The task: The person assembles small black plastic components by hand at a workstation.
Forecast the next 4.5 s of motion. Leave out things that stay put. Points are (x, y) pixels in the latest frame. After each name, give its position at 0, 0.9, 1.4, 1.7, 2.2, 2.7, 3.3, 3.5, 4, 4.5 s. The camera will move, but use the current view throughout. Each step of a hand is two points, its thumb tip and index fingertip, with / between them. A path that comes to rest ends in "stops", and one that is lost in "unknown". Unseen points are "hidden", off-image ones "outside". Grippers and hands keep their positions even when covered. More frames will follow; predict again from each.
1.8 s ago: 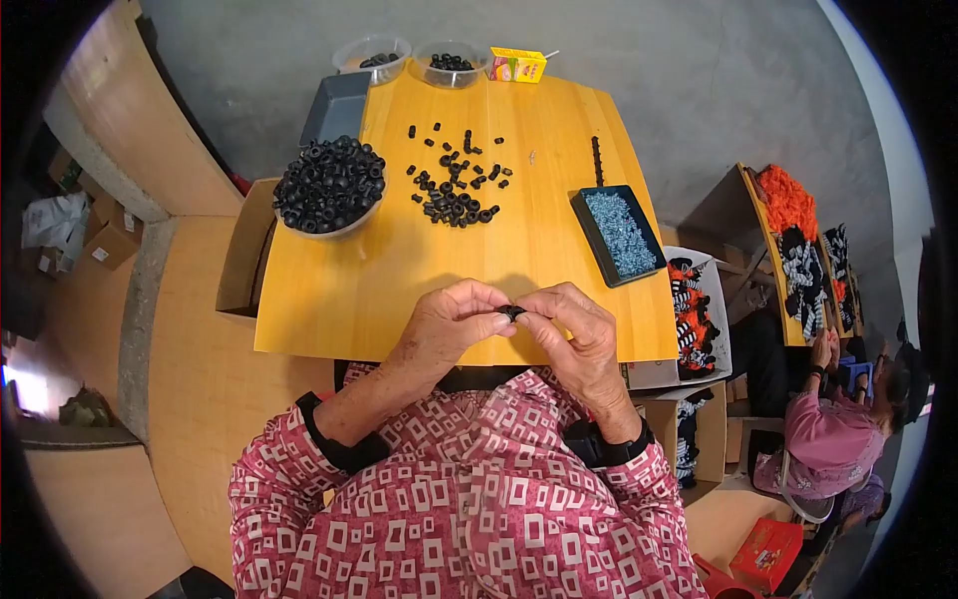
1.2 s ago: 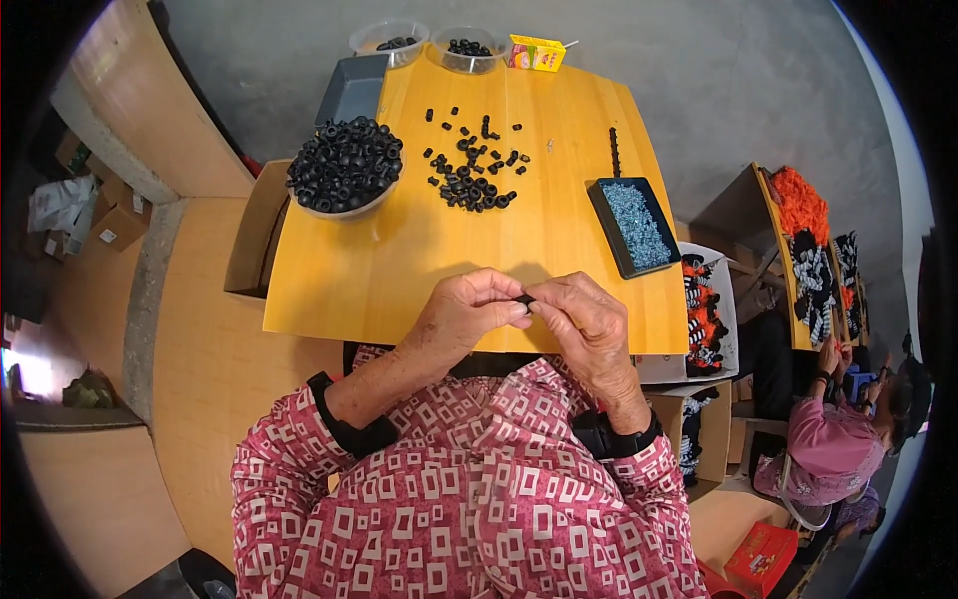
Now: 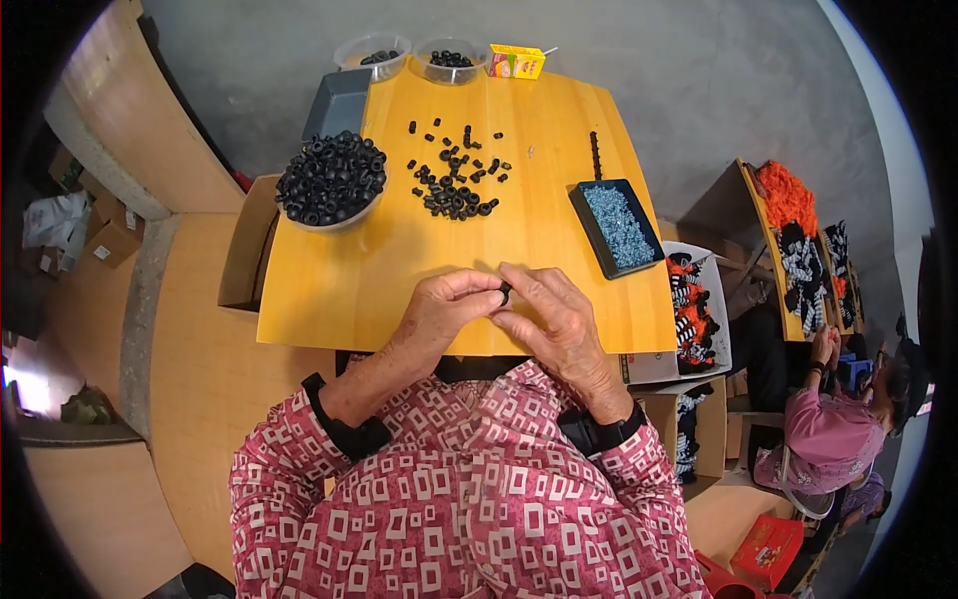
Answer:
small black plastic wheel assembly: (504, 294) (510, 300) (507, 299) (509, 297) (513, 295) (514, 289) (514, 301) (517, 310) stops
left hand: (494, 296)/(502, 290) (498, 297)/(506, 296) (501, 303)/(506, 304) (501, 302)/(506, 303) (502, 294)/(515, 302) (497, 286)/(512, 293) (508, 300)/(517, 307) stops
right hand: (504, 315)/(508, 266) (504, 314)/(516, 280) (507, 315)/(519, 292) (506, 310)/(517, 283) (534, 302)/(536, 272) (514, 303)/(522, 272) (524, 312)/(524, 294) (528, 316)/(525, 301) (537, 314)/(536, 302) (535, 320)/(530, 306)

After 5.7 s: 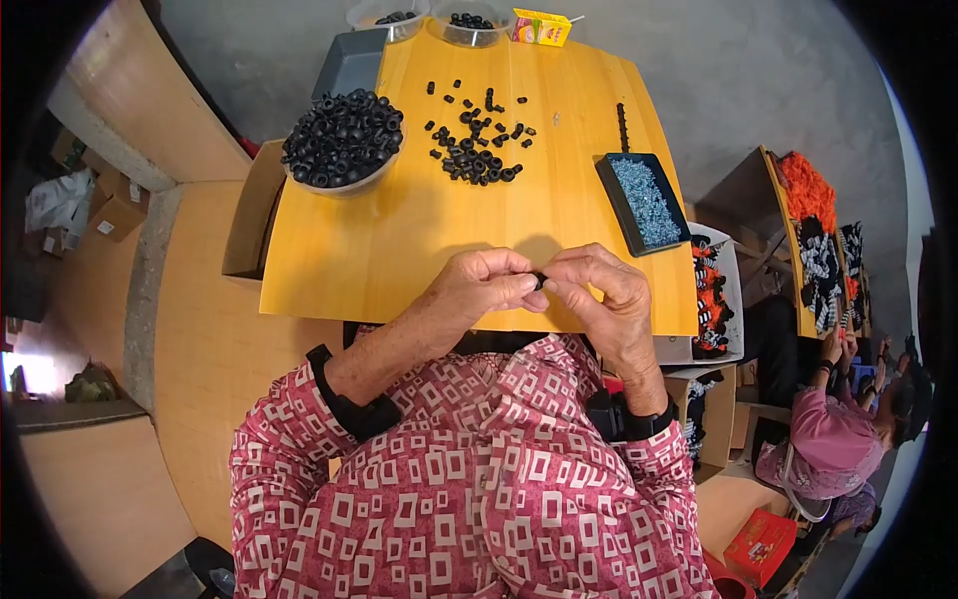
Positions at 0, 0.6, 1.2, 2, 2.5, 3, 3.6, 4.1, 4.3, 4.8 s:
left hand: (531, 276)/(540, 285) (533, 277)/(541, 286) (530, 274)/(541, 280) (523, 268)/(534, 268) (523, 271)/(529, 269) (523, 277)/(526, 266) (524, 278)/(525, 250) (524, 284)/(518, 253) (522, 282)/(518, 253) (518, 264)/(525, 248)
right hand: (556, 286)/(549, 275) (562, 283)/(557, 272) (553, 282)/(549, 273) (538, 290)/(550, 246) (532, 289)/(545, 259) (529, 290)/(544, 268) (535, 295)/(553, 276) (531, 294)/(552, 289) (530, 293)/(553, 292) (542, 285)/(567, 283)

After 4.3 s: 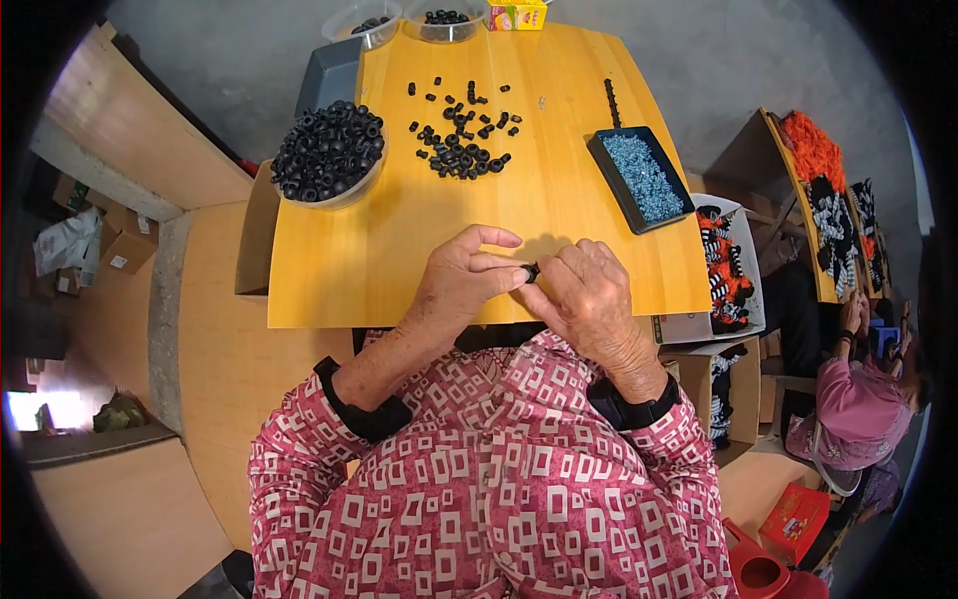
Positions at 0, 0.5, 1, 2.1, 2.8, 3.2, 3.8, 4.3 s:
small black plastic wheel assembly: (530, 273) (543, 265) (531, 258) (511, 242) (528, 221) (538, 223) (542, 237) (522, 248)
left hand: (520, 273)/(514, 244) (511, 256)/(519, 238) (519, 260)/(525, 253) (506, 199)/(531, 201) (494, 195)/(516, 189) (525, 229)/(530, 217) (531, 235)/(538, 233) (502, 197)/(546, 211)
right hand: (530, 284)/(552, 280) (540, 274)/(565, 270) (533, 270)/(553, 268) (512, 253)/(531, 243) (523, 235)/(543, 222) (534, 236)/(558, 231) (539, 245)/(551, 235) (516, 253)/(532, 244)

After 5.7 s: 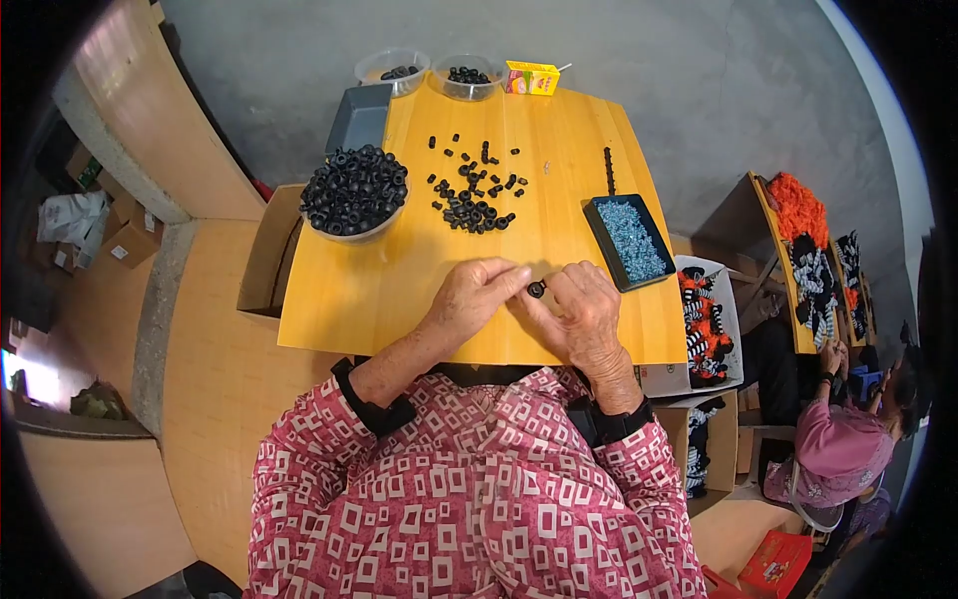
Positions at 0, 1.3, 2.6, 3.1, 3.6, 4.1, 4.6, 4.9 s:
small black plastic wheel assembly: (536, 289) (528, 282) (438, 208) (227, 198) hidden hidden hidden hidden
left hand: (521, 275)/(526, 284) (511, 278)/(514, 262) (425, 222)/(437, 196) (220, 205)/(215, 192) (276, 235)/(286, 222) (233, 275)/(240, 267) (244, 253)/(253, 242) (292, 258)/(304, 239)
right hand: (526, 296)/(550, 298) (526, 288)/(545, 293) (547, 287)/(547, 270) (540, 292)/(540, 279) (530, 300)/(532, 290) (532, 298)/(530, 287) (518, 274)/(512, 259) (511, 270)/(508, 256)

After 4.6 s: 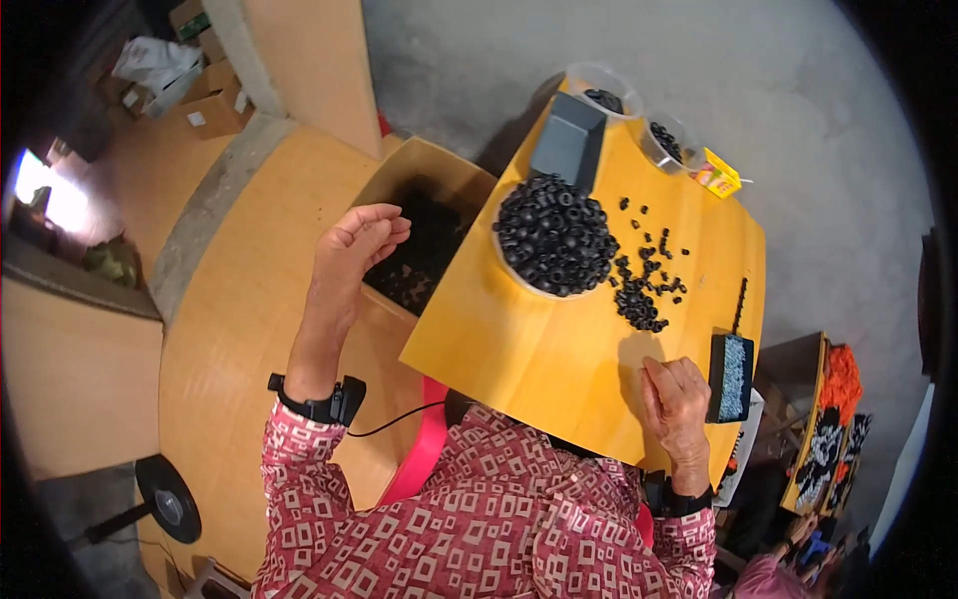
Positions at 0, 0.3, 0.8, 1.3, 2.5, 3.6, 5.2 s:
clear bowl heaped with black rings: (554, 237) (554, 237) (554, 237) (554, 237) (554, 237) (554, 237) (572, 252)
left hand: (384, 218)/(396, 207) (495, 301)/(513, 281) (594, 361)/(606, 352) (574, 267)/(586, 253) (472, 186)/(465, 166) (470, 182)/(471, 179) (586, 218)/(573, 188)
right hand: (649, 376)/(653, 363) (644, 369)/(650, 357) (655, 399)/(663, 391) (649, 421)/(654, 410) (633, 367)/(638, 348) (658, 229)/(650, 229) (601, 222)/(593, 207)

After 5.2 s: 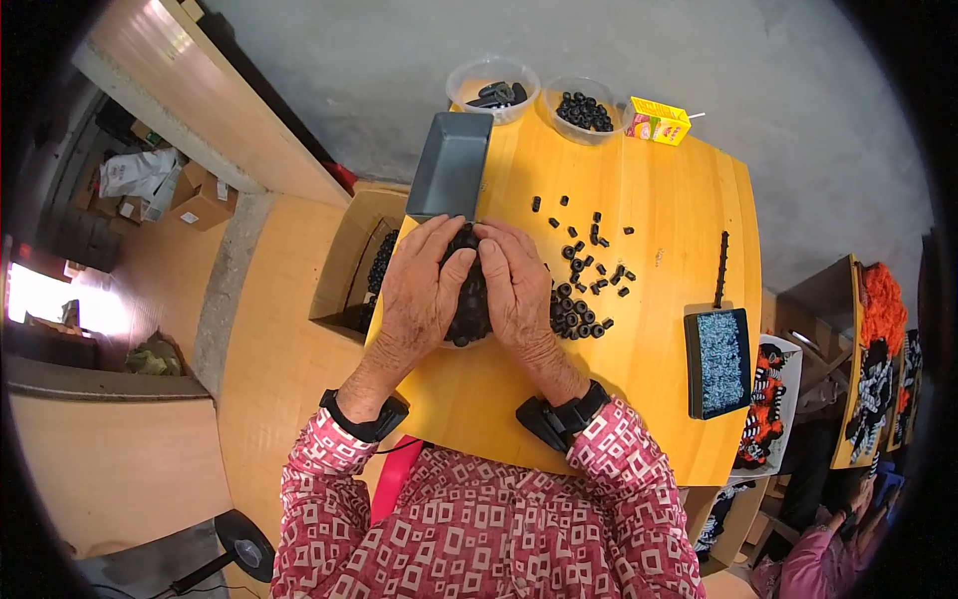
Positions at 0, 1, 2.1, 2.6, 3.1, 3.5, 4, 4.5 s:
clear bowl heaped with black rings: (461, 289) (508, 283) (520, 270) (521, 270) (532, 274) stops
left hand: (465, 252)/(455, 221) (552, 254)/(540, 225) (624, 254)/(610, 225) (642, 256)/(635, 228) (591, 193)/(588, 182) (478, 142)/(496, 141) (463, 243)/(459, 229) (473, 261)/(478, 254)
right hand: (486, 247)/(484, 230) (570, 240)/(551, 230) (628, 224)/(595, 218) (634, 229)/(607, 222) (641, 231)/(626, 214) (507, 341)/(501, 313) (483, 391)/(471, 362) (515, 417)/(506, 388)

